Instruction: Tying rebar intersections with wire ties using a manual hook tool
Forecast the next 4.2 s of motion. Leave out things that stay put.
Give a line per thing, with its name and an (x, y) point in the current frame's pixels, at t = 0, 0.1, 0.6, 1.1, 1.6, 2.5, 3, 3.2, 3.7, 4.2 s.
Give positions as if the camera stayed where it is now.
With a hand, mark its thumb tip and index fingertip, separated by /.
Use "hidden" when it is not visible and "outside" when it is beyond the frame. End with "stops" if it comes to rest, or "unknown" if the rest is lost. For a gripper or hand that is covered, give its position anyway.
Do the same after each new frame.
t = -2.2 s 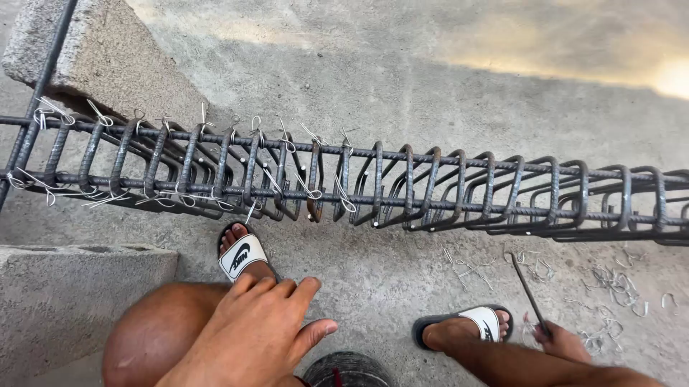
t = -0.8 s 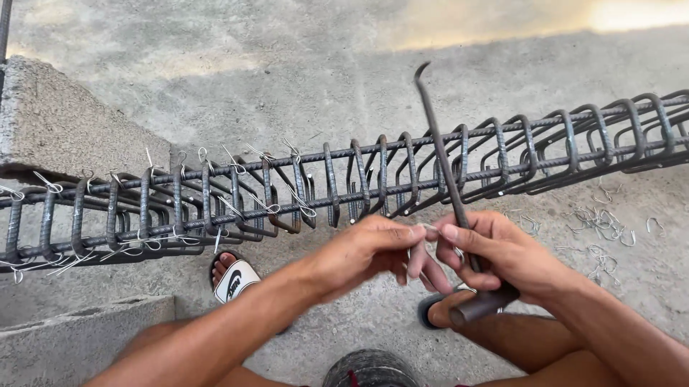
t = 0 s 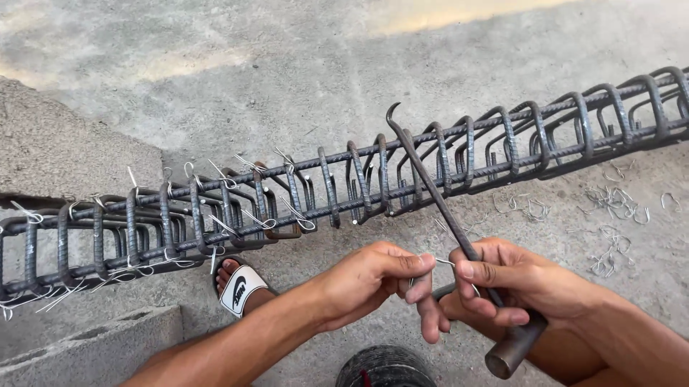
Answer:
T-handled steel rebar hook tool: (452, 226) (456, 228) (451, 200) (444, 164) (481, 166) (471, 184) (454, 182) (432, 197) (473, 161) (454, 131)
silver looped wire tie: (442, 262) (448, 268) (382, 239) (367, 221) (372, 214) (377, 188) (364, 162) (363, 158) (358, 157) (317, 166)
left hand: (433, 256)/(409, 302) (439, 261)/(414, 312) (385, 243)/(386, 272) (386, 244)/(369, 251) (394, 261)/(370, 226) (399, 226)/(375, 192) (389, 206)/(369, 173) (387, 208)/(371, 173) (383, 209)/(366, 173) (344, 210)/(326, 188)
right hand: (465, 271)/(475, 294) (469, 277)/(480, 298) (447, 223)/(443, 246) (437, 202)/(454, 231) (479, 193)/(487, 224) (472, 212)/(479, 237) (456, 213)/(457, 236) (440, 226)/(444, 252) (470, 193)/(471, 216) (451, 164)/(456, 190)

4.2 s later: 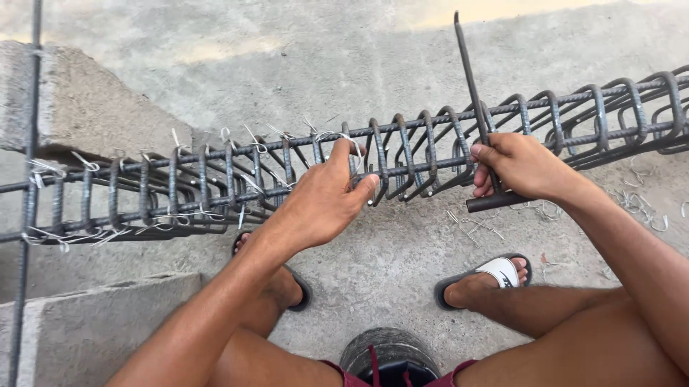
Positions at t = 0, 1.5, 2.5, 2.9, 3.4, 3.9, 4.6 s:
T-handled steel rebar hook tool: (480, 116) (504, 127) (425, 193) (394, 215) (433, 192) (422, 209) (418, 230)
silver looped wire tie: (347, 137) (408, 217) (420, 220) (413, 257) (426, 231) (417, 242) (410, 252)
left hand: (369, 178)/(353, 159) (406, 245)/(395, 257) (414, 215)/(410, 243) (403, 258)/(392, 288) (415, 220)/(406, 260) (401, 239)/(387, 277) (398, 256)/(377, 274)
right hand: (474, 149)/(479, 174) (494, 160)/(486, 174) (432, 214)/(451, 245) (426, 250)/(456, 276) (444, 219)/(466, 249) (435, 232)/(465, 260) (429, 246)/(466, 265)

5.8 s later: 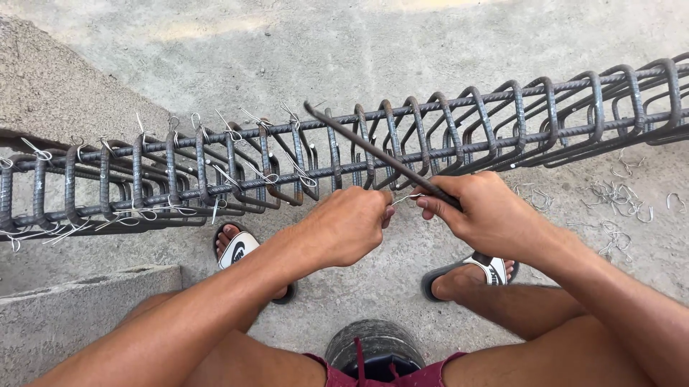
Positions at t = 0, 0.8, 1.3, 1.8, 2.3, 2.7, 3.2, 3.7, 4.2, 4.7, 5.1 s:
T-handled steel rebar hook tool: (404, 171) (396, 209) (393, 201) (393, 175) (386, 169) (402, 157) (410, 142) (423, 145) (423, 147) (414, 159) (413, 160)
silver looped wire tie: (404, 199) (407, 225) (402, 219) (417, 199) (429, 190) (429, 188) (437, 186) (440, 184) (437, 189) (431, 189) (428, 189)
left hand: (376, 220)/(382, 230) (370, 238)/(371, 241) (378, 232)/(371, 247) (405, 209)/(398, 244) (418, 198)/(413, 239) (413, 199)/(411, 237) (428, 192)/(430, 233) (428, 193)/(425, 228) (417, 203)/(419, 242) (410, 205)/(408, 241) (410, 206)/(406, 242)
right hand: (426, 205)/(431, 217) (409, 231)/(426, 239) (409, 209)/(422, 239) (431, 179)/(439, 225) (438, 164)/(447, 223) (439, 164)/(448, 218) (454, 152)/(455, 214) (457, 145)/(455, 208) (453, 147)/(466, 211) (430, 184)/(468, 225) (426, 184)/(462, 228)

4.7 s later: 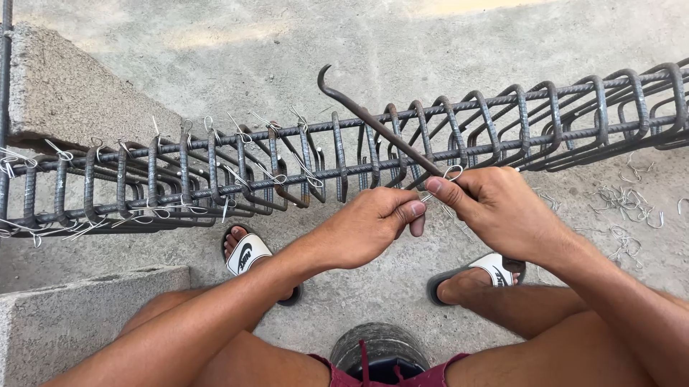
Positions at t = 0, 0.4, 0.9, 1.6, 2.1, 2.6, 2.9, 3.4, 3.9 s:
T-handled steel rebar hook tool: (420, 159) (419, 161) (443, 136) (434, 140) (411, 155) (418, 135) (421, 144) (452, 125) (451, 130)
silver looped wire tie: (436, 188) (434, 189) (426, 186) (391, 182) (386, 161) (389, 156) (394, 155) (419, 159) (413, 158)
left hand: (415, 203)/(413, 239) (415, 205)/(412, 240) (414, 202)/(406, 229) (403, 172)/(417, 180) (400, 168)/(404, 162) (381, 134)/(397, 156) (394, 147)/(401, 163) (406, 156)/(403, 177) (400, 149)/(394, 177)
right hand: (435, 183)/(473, 224) (431, 183)/(467, 227) (470, 143)/(481, 205) (434, 189)/(446, 204) (421, 203)/(427, 197) (427, 189)/(423, 177) (431, 189)/(430, 185) (458, 174)/(458, 163) (460, 167)/(463, 162)

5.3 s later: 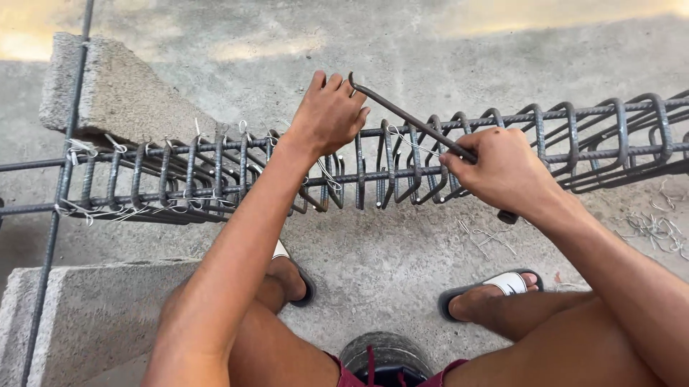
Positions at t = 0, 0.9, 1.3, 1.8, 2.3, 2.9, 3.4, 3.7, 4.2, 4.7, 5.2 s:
T-handled steel rebar hook tool: (436, 135) (422, 127) (414, 131) (424, 136) (398, 134) (382, 129) (375, 125) (373, 115) (373, 103) (376, 91) (383, 86)
silver looped wire tie: (406, 140) (398, 140) (391, 143) (393, 152) (380, 155) (373, 152) (371, 150) (361, 145) (359, 142) (357, 138) (365, 124)
left hand: (365, 107)/(350, 105) (358, 101)/(349, 105) (355, 112)/(341, 127) (349, 125)/(345, 134) (358, 133)/(347, 139) (346, 128)/(343, 132) (343, 130)/(345, 129) (345, 123)/(348, 128) (346, 116)/(359, 120) (344, 108)/(362, 105) (379, 125)/(373, 111)
right hand: (448, 161)/(453, 169) (428, 150)/(433, 170) (417, 153)/(421, 167) (427, 164)/(439, 179) (404, 164)/(405, 174) (391, 162)/(389, 170) (382, 161)/(377, 159) (381, 159)/(378, 153) (379, 154)/(379, 144) (382, 144)/(379, 130) (377, 132)/(376, 115)

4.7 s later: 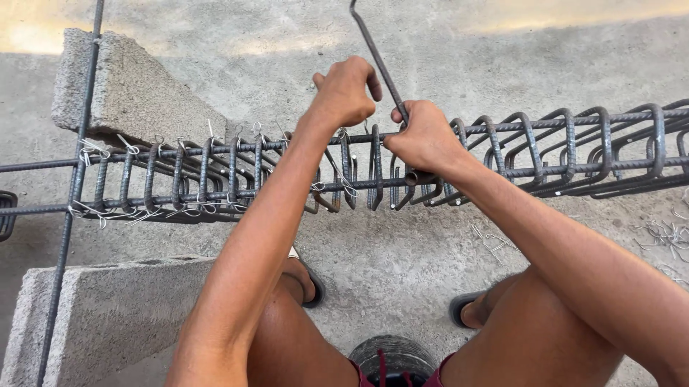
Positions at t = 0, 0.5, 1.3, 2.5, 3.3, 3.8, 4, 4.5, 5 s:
T-handled steel rebar hook tool: (392, 88) (399, 83) (389, 83) (454, 92) (408, 191) (406, 199) (400, 198) (403, 198) (407, 202)
silver looped wire tie: (371, 137) (379, 122) (375, 127) (386, 128) hidden hidden hidden hidden hidden
left hand: (358, 105)/(376, 102) (393, 123)/(388, 109) (371, 121)/(372, 129) (410, 139)/(361, 131) (387, 123)/(356, 123) (393, 126)/(358, 119) (396, 124)/(363, 116) stops
right hand: (397, 142)/(393, 128) (391, 131)/(391, 112) (391, 134)/(394, 119) (441, 118)/(453, 145) (425, 201)/(432, 235) (415, 205)/(419, 247) (410, 204)/(414, 245) (411, 201)/(410, 245) (415, 198)/(405, 240)

